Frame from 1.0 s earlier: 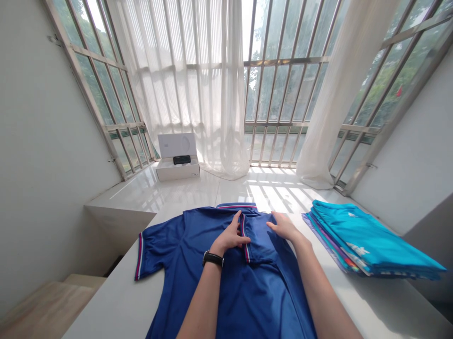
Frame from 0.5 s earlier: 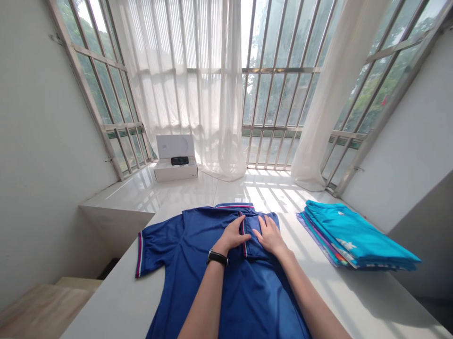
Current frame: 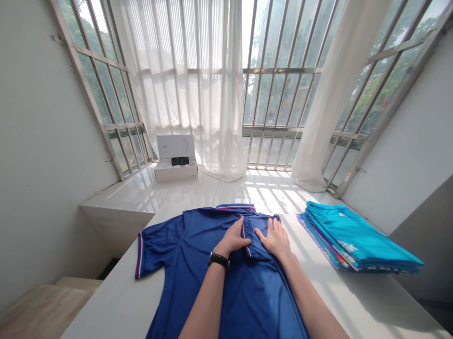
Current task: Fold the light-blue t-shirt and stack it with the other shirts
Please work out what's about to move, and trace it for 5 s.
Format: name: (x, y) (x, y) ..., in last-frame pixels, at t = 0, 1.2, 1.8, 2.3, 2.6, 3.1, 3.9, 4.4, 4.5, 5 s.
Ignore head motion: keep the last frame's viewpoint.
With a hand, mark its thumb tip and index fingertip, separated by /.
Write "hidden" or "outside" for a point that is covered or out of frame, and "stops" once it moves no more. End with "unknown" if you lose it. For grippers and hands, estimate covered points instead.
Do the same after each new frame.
dark blue polo shirt with striped trim: (236, 275) (237, 275) (237, 285) (228, 284) (227, 280) (227, 280) (235, 286) (241, 291) (241, 291) (238, 281)
left hand: (249, 243)/(245, 217) (245, 232)/(245, 218) (239, 249)/(240, 233) (163, 248)/(149, 249) (160, 250)/(149, 247) (165, 256)/(159, 253) unknown
right hand: (257, 229)/(270, 219) (250, 232)/(260, 220) (255, 235)/(266, 223) (245, 236)/(251, 225) (246, 236)/(252, 226) unknown

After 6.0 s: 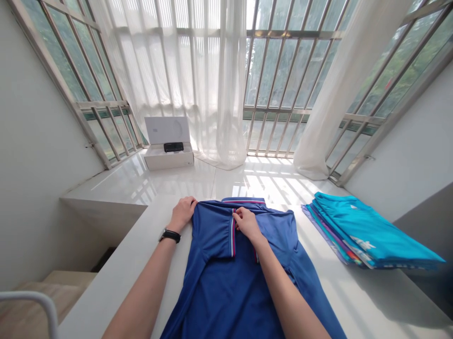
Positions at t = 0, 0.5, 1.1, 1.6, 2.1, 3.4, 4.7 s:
dark blue polo shirt with striped trim: (243, 268) (241, 264) (241, 261) stops
left hand: (196, 202)/(196, 205) (194, 202)/(194, 205) (195, 202)/(196, 203) (228, 219)/(230, 208) (227, 218)/(228, 207) (226, 214)/(225, 210) (233, 223)/(234, 215)
right hand: (233, 214)/(233, 216) (232, 214)/(232, 216) (233, 214)/(233, 217) (232, 214)/(230, 215) (246, 204)/(243, 204) (255, 214)/(248, 214) (249, 210)/(247, 211)

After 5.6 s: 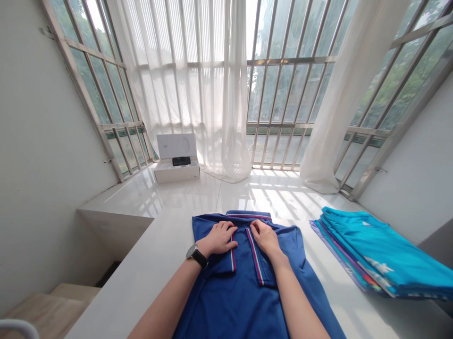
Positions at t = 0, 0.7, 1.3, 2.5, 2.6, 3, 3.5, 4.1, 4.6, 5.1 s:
left hand: (237, 244)/(239, 229) (237, 246)/(238, 229) (238, 245)/(239, 232) (258, 248)/(256, 244) (260, 249)/(257, 241) (265, 256)/(260, 236) (261, 256)/(263, 242) (261, 258)/(260, 244) (269, 261)/(260, 238) unknown
right hand: (253, 225)/(251, 228) (252, 225)/(251, 228) (256, 233)/(249, 229) (284, 231)/(277, 226) (283, 232)/(278, 227) (285, 232)/(285, 231) (287, 226)/(287, 228) (287, 227)/(287, 228) (274, 208)/(273, 207) (246, 233)/(245, 223)

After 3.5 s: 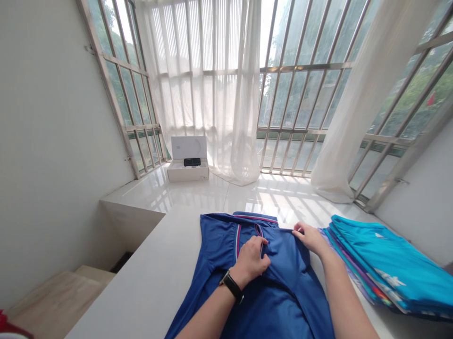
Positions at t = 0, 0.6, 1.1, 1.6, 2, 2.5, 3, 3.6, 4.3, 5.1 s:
right hand: (293, 231)/(294, 233) (294, 232)/(294, 234) (280, 211)/(279, 210) (252, 233)/(251, 224) (252, 245)/(257, 232) stops

